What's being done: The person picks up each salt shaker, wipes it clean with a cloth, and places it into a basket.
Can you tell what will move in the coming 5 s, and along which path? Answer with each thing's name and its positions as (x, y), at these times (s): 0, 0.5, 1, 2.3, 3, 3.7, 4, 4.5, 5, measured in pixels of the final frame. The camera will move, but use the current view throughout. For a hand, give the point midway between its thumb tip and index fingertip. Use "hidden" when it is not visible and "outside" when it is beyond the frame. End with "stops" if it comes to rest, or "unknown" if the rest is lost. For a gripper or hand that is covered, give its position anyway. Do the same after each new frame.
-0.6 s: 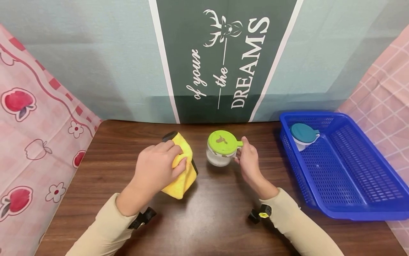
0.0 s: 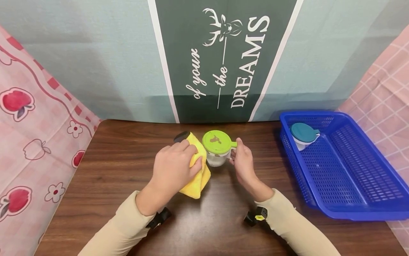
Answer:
yellow cloth with dark edge: (194, 166) (197, 165) (200, 166) (198, 161) (195, 161) (188, 156) (185, 153) (177, 148) (178, 150)
left hand: (198, 158) (206, 158) (210, 158) (207, 156) (202, 155) (194, 149) (192, 146) (182, 140) (184, 141)
right hand: (242, 146) (240, 149) (238, 151) (237, 155) stops

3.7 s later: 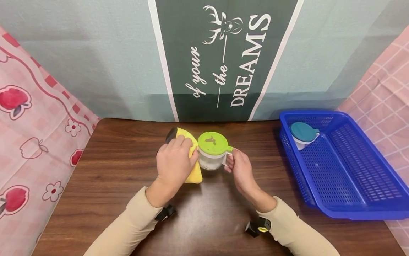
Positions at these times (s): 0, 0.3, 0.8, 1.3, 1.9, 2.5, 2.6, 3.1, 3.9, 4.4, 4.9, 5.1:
salt shaker with green lid: (213, 149) (211, 152) (211, 153) (211, 151) (212, 149) (212, 144) (211, 142) (209, 140) (209, 142) (210, 144) stops
yellow cloth with dark edge: (187, 155) (184, 153) (176, 148) (178, 150) (187, 157) (200, 164) (204, 164) (205, 160) (202, 165) (200, 167) (197, 168) (194, 166)
left hand: (193, 148) (191, 145) (181, 139) (183, 140) (195, 151) (211, 160) (215, 160) (217, 158) (211, 161) (208, 160) (204, 158) (201, 157)

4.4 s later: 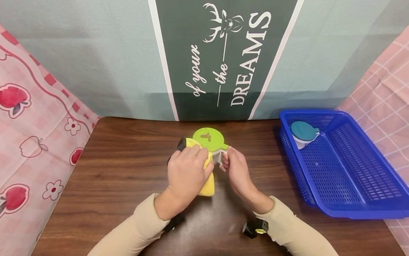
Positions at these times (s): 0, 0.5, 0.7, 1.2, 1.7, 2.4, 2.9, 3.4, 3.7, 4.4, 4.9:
salt shaker with green lid: (210, 143) (211, 144) (211, 145) (211, 149) (209, 155) (212, 147) (211, 143) (209, 141) (209, 141) (211, 145) (213, 148)
yellow cloth with dark edge: (200, 166) (197, 166) (194, 164) (187, 161) (181, 151) (185, 158) (202, 166) (203, 164) (203, 163) (199, 167) (194, 166)
left hand: (208, 159) (204, 157) (201, 156) (192, 151) (185, 141) (193, 151) (211, 162) (214, 159) (213, 158) (207, 160) (200, 158)

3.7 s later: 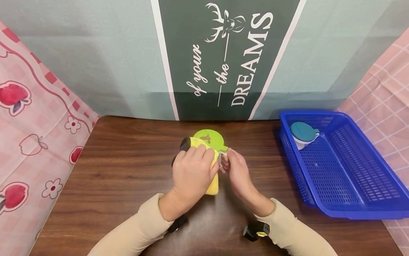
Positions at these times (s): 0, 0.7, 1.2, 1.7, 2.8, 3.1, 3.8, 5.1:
salt shaker with green lid: (210, 141) (212, 144) (214, 148) (214, 154) (216, 168) (216, 169) (214, 170) (210, 177)
yellow cloth with dark edge: (204, 163) (200, 166) (195, 165) (189, 160) (189, 161) (190, 159) (191, 155) (202, 151)
left hand: (214, 157) (208, 159) (201, 158) (192, 152) (197, 151) (200, 150) (202, 146) (219, 154)
right hand: (231, 157) (234, 157) (239, 159) (242, 160) (240, 162) (240, 161) (237, 161) (232, 165)

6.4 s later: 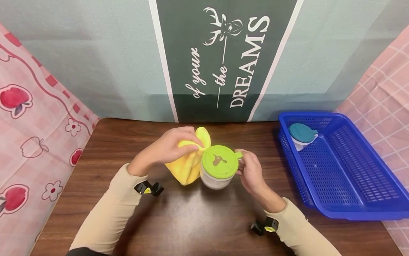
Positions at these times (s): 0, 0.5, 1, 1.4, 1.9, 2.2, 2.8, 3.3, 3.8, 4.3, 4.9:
salt shaker with green lid: (219, 167) (221, 163) (222, 161) (219, 163) (218, 165) (215, 168) (214, 171) (212, 173) (210, 173) (214, 170) (216, 167)
yellow cloth with dark edge: (189, 158) (184, 163) (182, 164) (184, 164) (186, 163) (187, 159) (191, 153) (198, 149) (214, 141) (205, 137) (198, 140)
left hand: (205, 150) (201, 155) (198, 154) (202, 153) (205, 149) (206, 146) (214, 143) (222, 145) (230, 139) (221, 128) (210, 123)
right hand: (242, 157) (245, 156) (246, 154) (244, 155) (242, 156) (239, 160) (238, 162) (236, 163) (233, 162) (238, 162) (240, 159)

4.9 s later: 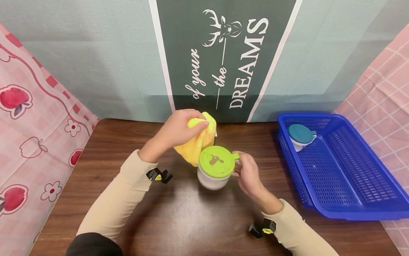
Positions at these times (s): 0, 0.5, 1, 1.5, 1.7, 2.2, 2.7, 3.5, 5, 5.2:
salt shaker with green lid: (215, 167) (217, 164) (216, 167) (215, 178) (215, 179) (214, 170) (213, 169) (214, 167) (218, 178) (218, 178)
yellow cloth with dark edge: (197, 140) (199, 140) (214, 143) (221, 149) (221, 149) (214, 145) (207, 144) (192, 139) (222, 148) (223, 148)
left hand: (210, 124) (213, 130) (226, 152) (231, 167) (228, 162) (225, 154) (219, 146) (206, 134) (230, 162) (230, 161)

